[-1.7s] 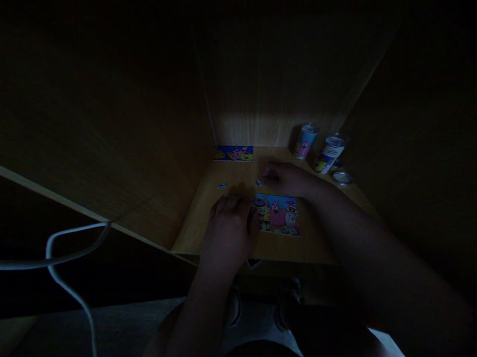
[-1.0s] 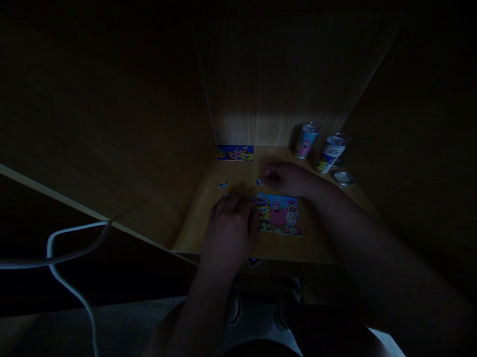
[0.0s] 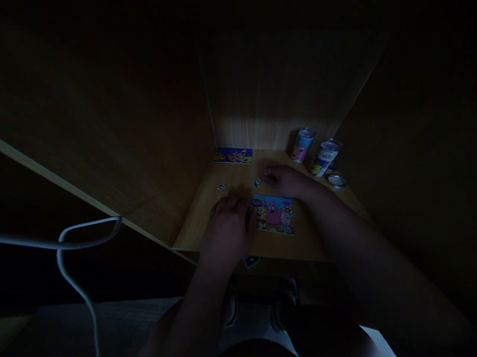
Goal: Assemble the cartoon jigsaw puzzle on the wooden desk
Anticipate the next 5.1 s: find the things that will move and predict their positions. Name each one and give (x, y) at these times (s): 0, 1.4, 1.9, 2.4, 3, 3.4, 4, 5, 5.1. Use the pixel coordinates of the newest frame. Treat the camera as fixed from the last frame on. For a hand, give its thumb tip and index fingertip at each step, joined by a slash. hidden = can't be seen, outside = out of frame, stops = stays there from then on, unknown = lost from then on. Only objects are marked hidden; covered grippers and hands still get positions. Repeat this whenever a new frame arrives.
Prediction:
left hand: (252, 214)/(252, 209) (244, 222)/(261, 215) (249, 219)/(263, 215) (226, 217)/(243, 203) (246, 215)/(254, 212) (250, 213)/(248, 212) (245, 210)/(251, 212) (245, 211)/(253, 212) (241, 214)/(254, 210)
right hand: (264, 179)/(266, 186) (261, 183)/(261, 183) (283, 175)/(286, 177) (295, 168)/(297, 164) (273, 162)/(276, 171) (264, 171)/(276, 180) (260, 186)/(272, 192) (252, 197)/(263, 207) (252, 196)/(263, 207)

